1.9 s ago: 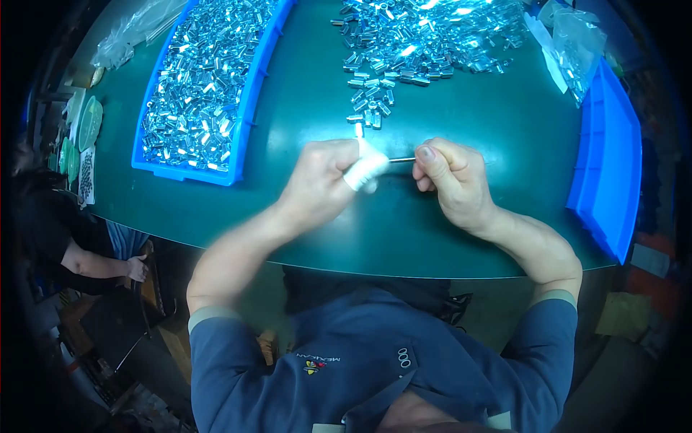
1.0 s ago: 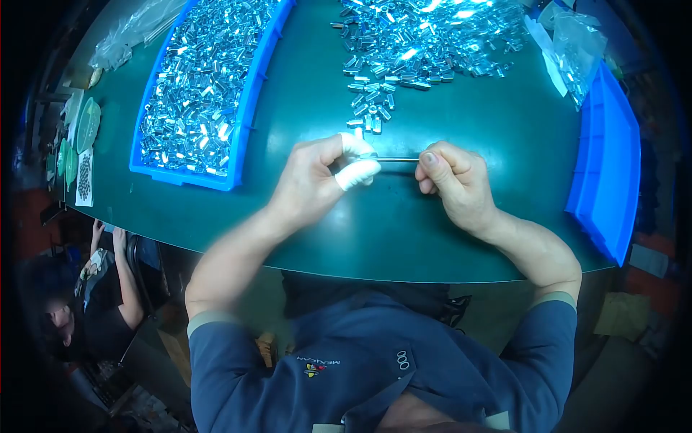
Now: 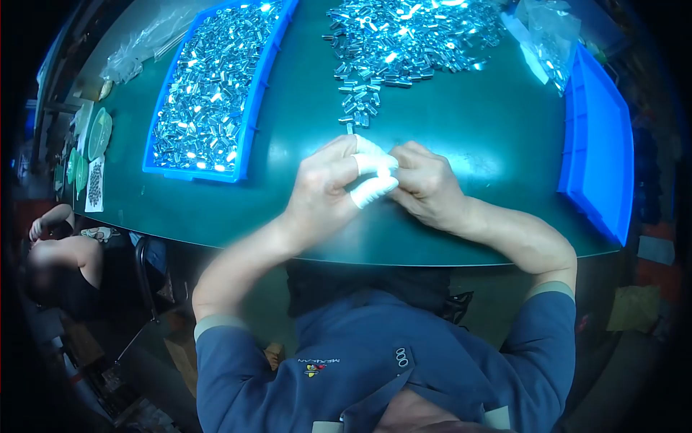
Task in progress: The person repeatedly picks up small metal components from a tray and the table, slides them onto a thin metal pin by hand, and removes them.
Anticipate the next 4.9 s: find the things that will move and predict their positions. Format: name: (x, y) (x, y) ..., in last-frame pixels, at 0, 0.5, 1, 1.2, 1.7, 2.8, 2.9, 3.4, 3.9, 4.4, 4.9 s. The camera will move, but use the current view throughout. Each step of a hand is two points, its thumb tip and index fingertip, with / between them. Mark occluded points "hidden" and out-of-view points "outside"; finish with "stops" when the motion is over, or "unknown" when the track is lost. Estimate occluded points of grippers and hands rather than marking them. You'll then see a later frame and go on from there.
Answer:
thin metal pin: hidden hidden hidden hidden hidden (383, 175) (385, 172) (387, 167) (382, 170) (381, 171) (396, 156)
small shiny metal sleeve: (368, 163) (371, 170) (375, 177) (375, 177) (375, 171) (370, 176) (368, 175) (366, 173) (364, 171) (370, 171) (362, 170)
left hand: (389, 183)/(392, 165) (393, 191)/(394, 179) (376, 181)/(377, 170) (376, 181)/(376, 171) (374, 179)/(376, 163) (373, 191)/(361, 182) (375, 185)/(371, 187) (376, 185)/(372, 171) (369, 180)/(370, 173) (374, 178)/(373, 169) (359, 166)/(358, 169)
right hand: (385, 183)/(389, 181) (403, 171)/(388, 165) (378, 188)/(368, 154) (378, 187)/(370, 157) (380, 185)/(375, 150) (390, 172)/(397, 179) (392, 172)/(398, 176) (392, 164)/(398, 188) (397, 161)/(401, 176) (390, 161)/(392, 189) (418, 145)/(414, 169)

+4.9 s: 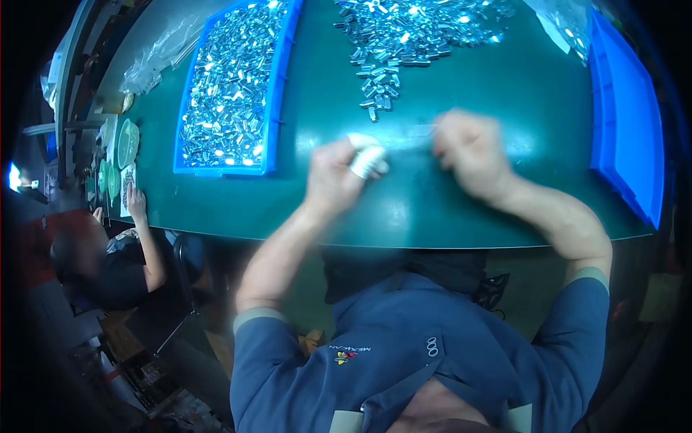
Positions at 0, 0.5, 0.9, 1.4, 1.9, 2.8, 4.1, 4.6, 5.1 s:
thin metal pin: (418, 136) (408, 145) (404, 155) (407, 156) (408, 165) (404, 151) (414, 157) (413, 156) (407, 153)
left hand: (382, 150)/(382, 152) (385, 161)/(386, 144) (397, 167)/(393, 151) (397, 161)/(402, 153) (402, 178)/(402, 170) (401, 165)/(396, 158) (407, 175)/(395, 167) (410, 173)/(387, 169) (407, 168)/(384, 163)
right hand: (439, 124)/(438, 148) (428, 138)/(432, 156) (413, 160)/(419, 162) (413, 156)/(414, 173) (412, 168)/(415, 162) (417, 146)/(421, 152) (425, 152)/(430, 157) (421, 148)/(429, 157) (420, 145)/(425, 153)

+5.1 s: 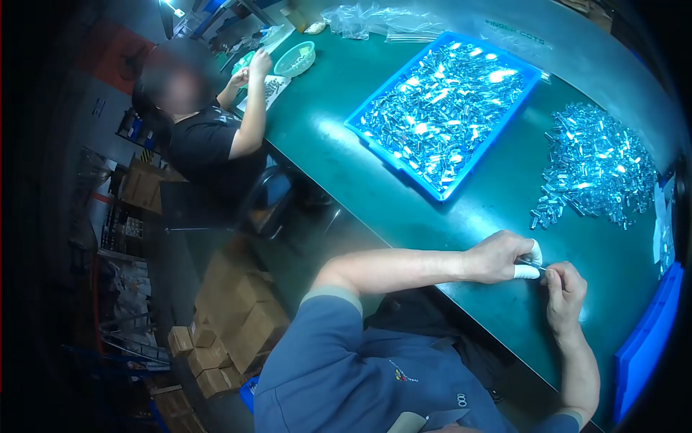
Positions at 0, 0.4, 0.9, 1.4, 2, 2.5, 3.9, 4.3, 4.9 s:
thin metal pin: (540, 267) (543, 267) (540, 265) (547, 263) (549, 268) (539, 270) (566, 254) (570, 239) (564, 241)
left hand: (538, 278)/(523, 263) (535, 277)/(528, 267) (535, 273)/(534, 260) (535, 271)/(537, 258) (531, 268)/(535, 257) (531, 268)/(530, 269) (462, 182)/(449, 203) (517, 184)/(526, 170) (548, 224)/(550, 213)
right hand: (552, 269)/(549, 276) (553, 270)/(550, 277) (552, 267)/(548, 276) (556, 268)/(550, 276) (563, 264)/(554, 284) (548, 271)/(541, 279) (574, 267)/(570, 270) (578, 252)/(567, 260) (573, 251)/(564, 258)

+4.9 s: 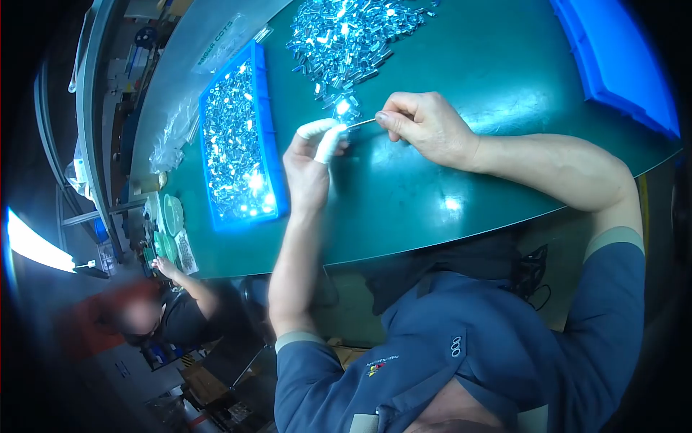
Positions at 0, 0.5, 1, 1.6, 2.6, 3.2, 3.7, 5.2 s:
thin metal pin: (363, 123) (370, 141) (368, 146) (358, 128) (372, 148) (368, 132) stops
small shiny metal sleeve: (344, 129) (360, 145) (357, 150) hidden hidden hidden hidden hidden
left hand: (337, 134)/(333, 124) (360, 150)/(356, 139) (351, 154)/(349, 143) (278, 154)/(269, 145) (370, 156)/(361, 151) (331, 146)/(318, 126) (353, 146)/(343, 140) (331, 149)/(334, 125)
right hand: (380, 117)/(389, 128) (381, 134)/(388, 144) (374, 138)/(391, 157) (377, 120)/(390, 139) (374, 141)/(393, 155) (382, 120)/(389, 132) (383, 119)/(387, 127) (379, 116)/(391, 141)

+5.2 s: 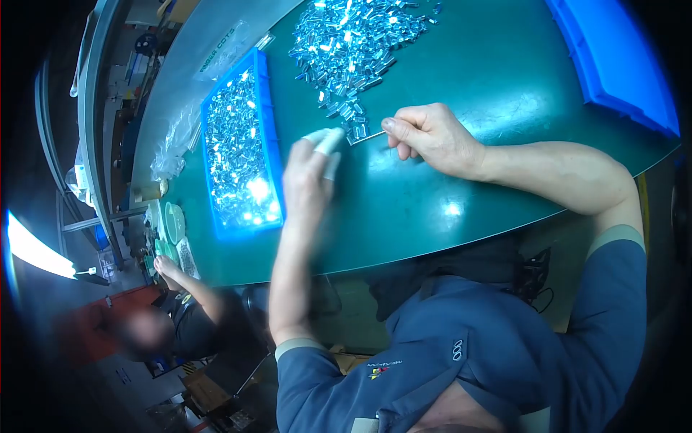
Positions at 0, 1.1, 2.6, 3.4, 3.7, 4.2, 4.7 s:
thin metal pin: (371, 136) (374, 154) (373, 129) (386, 146) (385, 141) (372, 137) (374, 124)
small shiny metal sleeve: hidden hidden (351, 140) (371, 151) (363, 152) hidden hidden
left hand: (336, 156)/(340, 133) (368, 167)/(359, 160) (351, 147)/(345, 140) (377, 159)/(370, 149) (372, 158)/(364, 151) (354, 152)/(345, 145) (354, 152)/(344, 122)
right hand: (384, 123)/(396, 148) (383, 146)/(393, 158) (390, 124)/(391, 134) (389, 146)/(394, 155) (388, 136)/(396, 144) (388, 124)/(400, 141) (391, 112)/(398, 130)

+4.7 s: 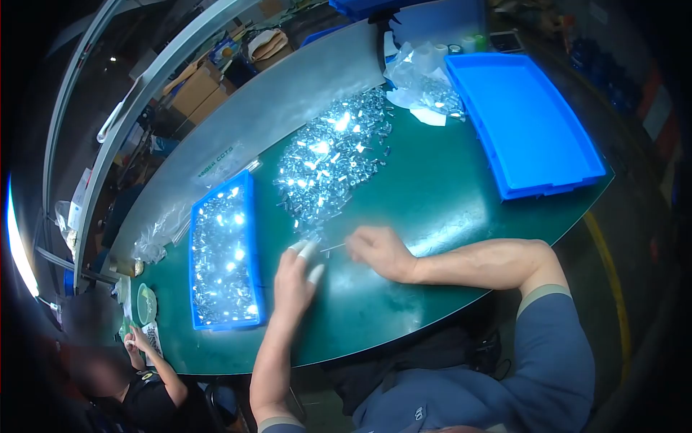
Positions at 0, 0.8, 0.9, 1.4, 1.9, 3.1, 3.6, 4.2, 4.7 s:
thin metal pin: (335, 247) (334, 257) (334, 257) (338, 265) (337, 243) (337, 263) (335, 264) (337, 239) (334, 251)
left hand: (320, 268)/(314, 245) (320, 270)/(313, 261) (323, 271)/(317, 260) (341, 277)/(337, 267) (234, 262)/(226, 252) (330, 273)/(324, 268) (327, 273)/(322, 268) (328, 259)/(321, 244) (321, 260)/(316, 254)
right hand: (347, 239)/(352, 251) (344, 251)/(350, 257) (344, 251)/(349, 258) (339, 264)/(351, 275) (349, 231)/(353, 252) (344, 257)/(354, 265) (342, 259)/(352, 269) (350, 232)/(355, 249) (346, 249)/(351, 256)

